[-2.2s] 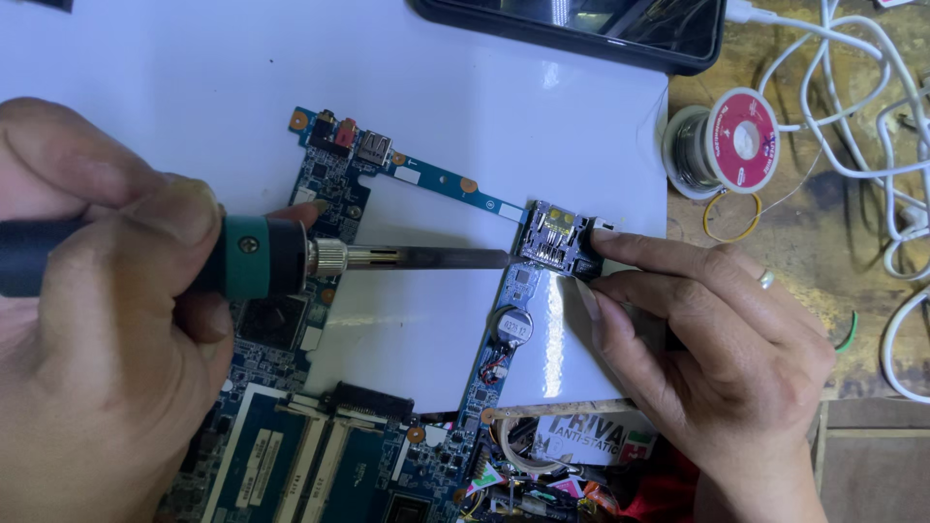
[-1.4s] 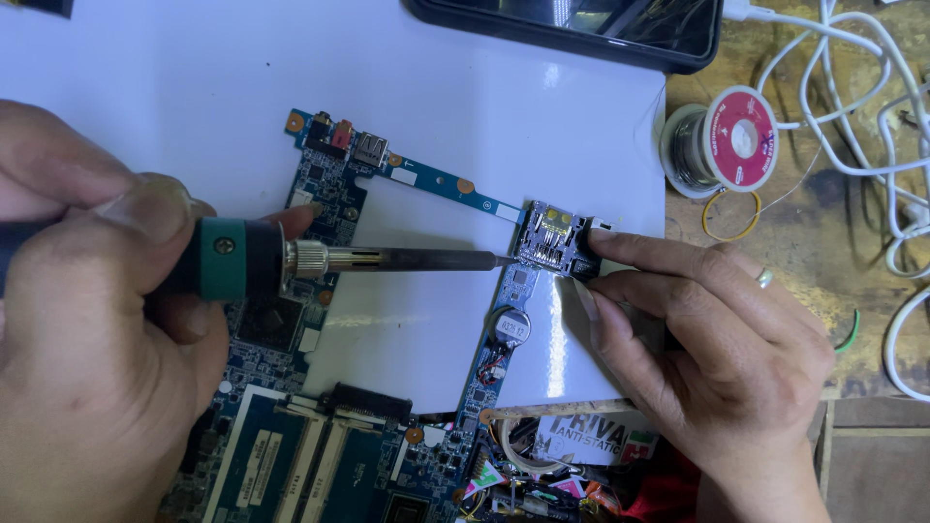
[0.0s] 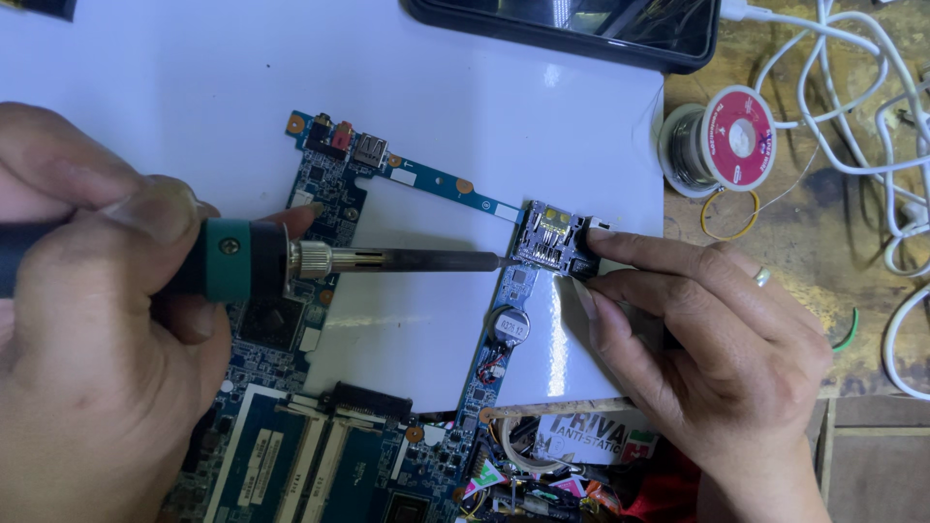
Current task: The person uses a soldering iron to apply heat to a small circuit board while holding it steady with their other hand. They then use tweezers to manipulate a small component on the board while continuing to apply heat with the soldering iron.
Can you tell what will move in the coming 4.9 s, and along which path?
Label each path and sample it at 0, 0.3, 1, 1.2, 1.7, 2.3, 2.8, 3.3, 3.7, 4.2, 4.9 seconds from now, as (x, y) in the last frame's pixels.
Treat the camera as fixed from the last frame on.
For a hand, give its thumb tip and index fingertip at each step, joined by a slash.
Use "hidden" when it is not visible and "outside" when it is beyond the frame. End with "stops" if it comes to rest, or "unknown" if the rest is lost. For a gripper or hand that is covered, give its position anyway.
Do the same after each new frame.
teal and black soldering iron: (247, 260) (256, 256) (252, 254) (255, 254) (253, 254) (264, 253) (257, 254) (266, 255) (272, 253) (269, 257) (261, 255)
left hand: (166, 199)/(212, 201) (176, 201)/(192, 216) (177, 209)/(197, 217) (170, 201)/(185, 215) (190, 217)/(184, 197) (194, 247)/(195, 214) (186, 214)/(190, 223) (201, 210)/(213, 223) (170, 186)/(161, 189) (196, 209)/(217, 245) (186, 205)/(186, 214)

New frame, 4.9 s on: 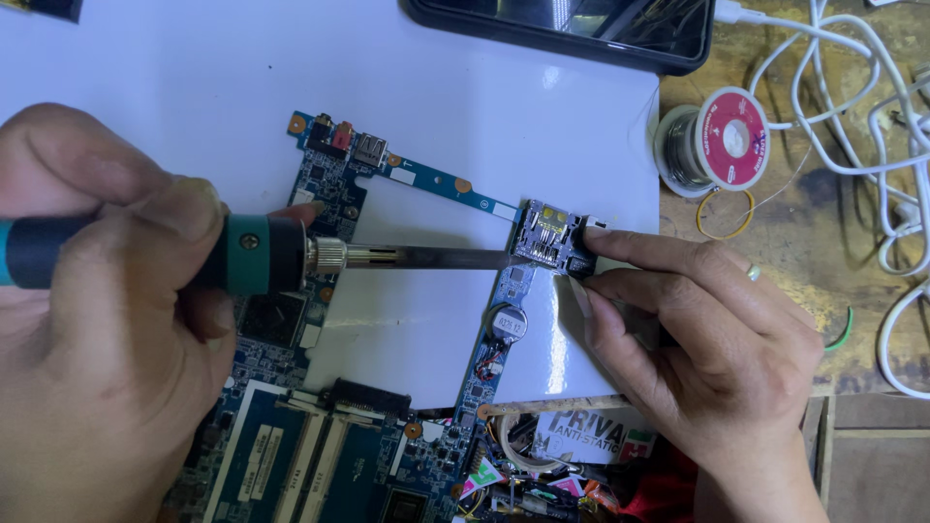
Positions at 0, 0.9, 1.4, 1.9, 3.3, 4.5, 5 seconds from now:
teal and black soldering iron: (266, 254) (278, 255) (276, 257) (287, 255) (282, 253) (288, 254) (296, 253)
left hand: (192, 205)/(192, 214) (181, 192)/(178, 194) (192, 183)/(186, 183) (193, 186)/(195, 195) (186, 193)/(191, 202) (192, 185)/(201, 195) (206, 176)/(215, 202)

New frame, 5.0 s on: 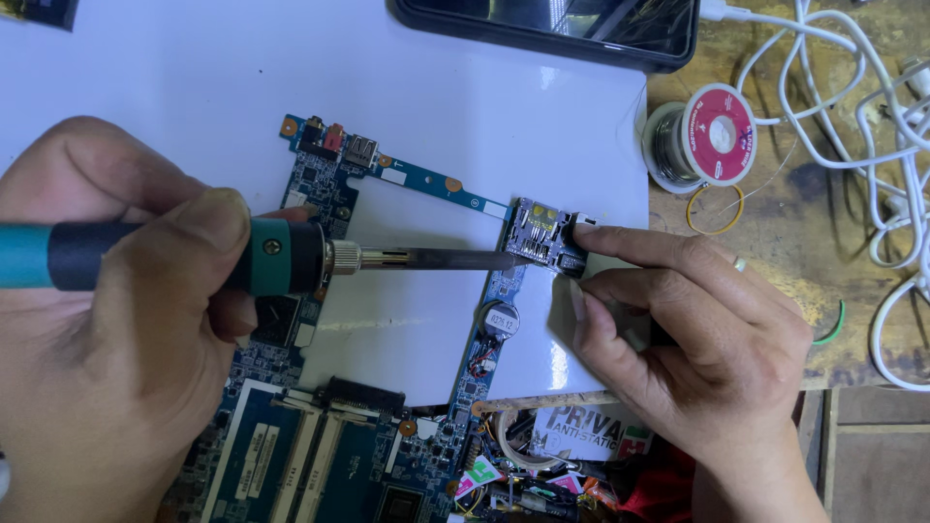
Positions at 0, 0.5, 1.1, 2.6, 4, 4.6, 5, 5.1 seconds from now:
left hand: (194, 183)/(204, 209) (199, 185)/(199, 207) (205, 186)/(206, 212) (216, 189)/(219, 217) (223, 192)/(222, 217) (224, 185)/(227, 216) (214, 189)/(216, 227) (210, 188)/(216, 222)

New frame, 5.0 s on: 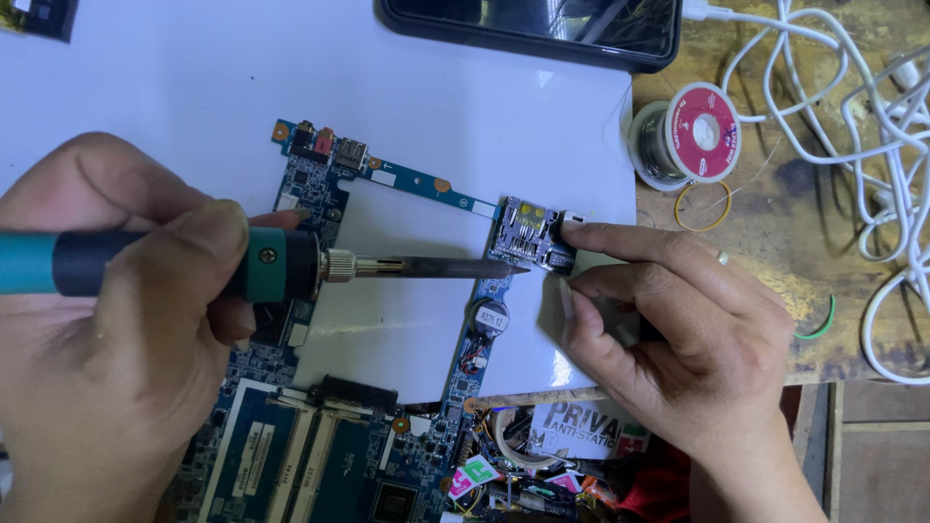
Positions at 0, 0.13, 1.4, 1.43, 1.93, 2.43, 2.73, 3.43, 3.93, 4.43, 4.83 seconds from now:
teal and black soldering iron: (282, 264) (282, 264) (287, 262) (287, 262) (286, 266) (280, 261) (274, 282) (280, 325) (278, 313) (279, 307) (283, 303)
left hand: (204, 191)/(206, 229) (199, 191)/(206, 225) (211, 189)/(213, 219) (211, 189)/(214, 220) (216, 195)/(217, 235) (200, 196)/(197, 220) (203, 221)/(203, 255) (203, 311)/(214, 271) (204, 273)/(195, 276) (213, 285)/(207, 263) (208, 250)/(201, 267)

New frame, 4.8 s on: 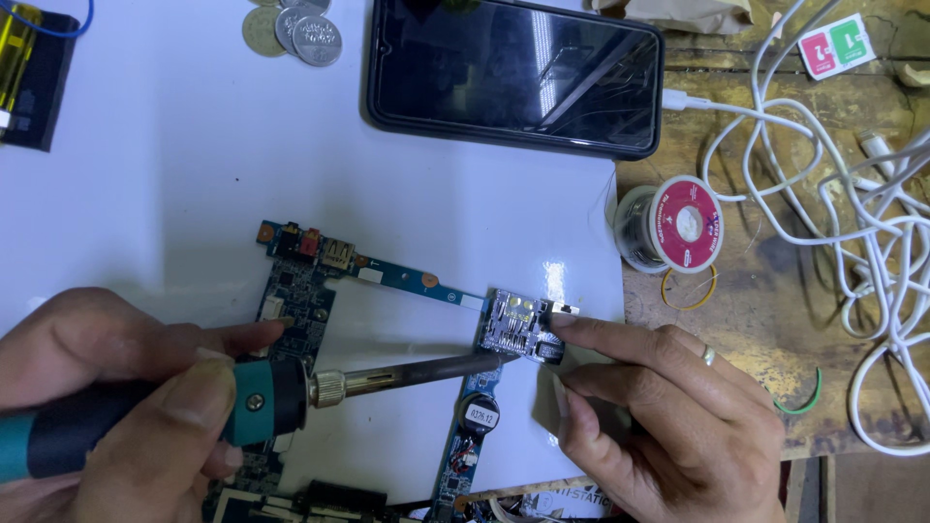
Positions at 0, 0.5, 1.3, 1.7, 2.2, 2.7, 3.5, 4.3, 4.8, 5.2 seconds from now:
teal and black soldering iron: (270, 398) (272, 400) (277, 399) (251, 404) (218, 336) (259, 377) stops
left hand: (193, 353)/(185, 369) (199, 353)/(190, 375) (205, 348)/(201, 374) (155, 355)/(175, 373) (158, 351)/(132, 311) (180, 322)/(167, 325) (195, 312)/(169, 318) (202, 317)/(168, 316) (202, 322)/(162, 313) (198, 324)/(161, 320)

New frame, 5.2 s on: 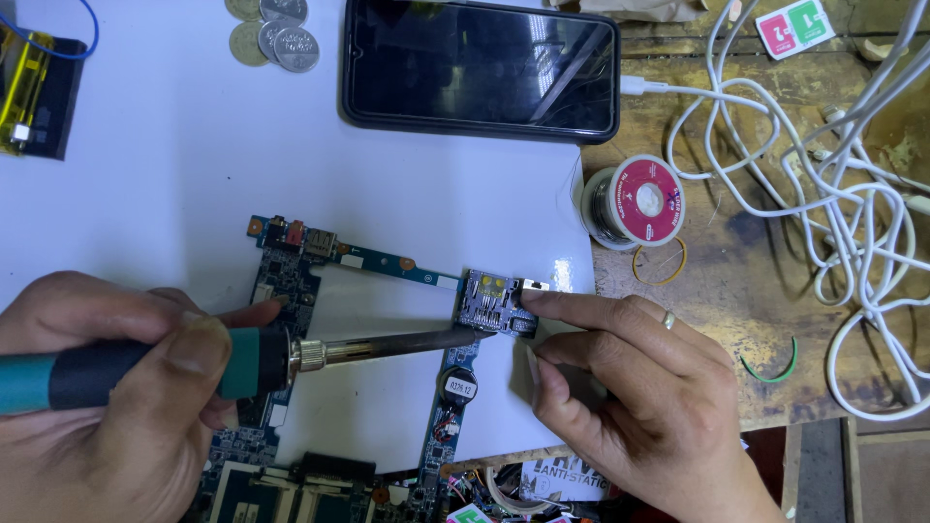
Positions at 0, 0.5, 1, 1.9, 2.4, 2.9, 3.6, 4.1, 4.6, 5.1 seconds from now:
teal and black soldering iron: (254, 362) (258, 359) (257, 359) (261, 359) (207, 393) hidden outside outside outside hidden
left hand: (195, 318)/(162, 314) (198, 309)/(173, 320) (197, 306)/(173, 317) (203, 314)/(171, 314) (126, 379)/(113, 376) unknown
right hand: (536, 360)/(550, 356) (534, 363)/(552, 358) (534, 359)/(553, 358) (534, 359)/(552, 354) (532, 356)/(550, 349) (558, 365)/(576, 358) (559, 379)/(577, 370) (560, 383)/(575, 370) (568, 391)/(581, 380) (585, 401)/(598, 387)

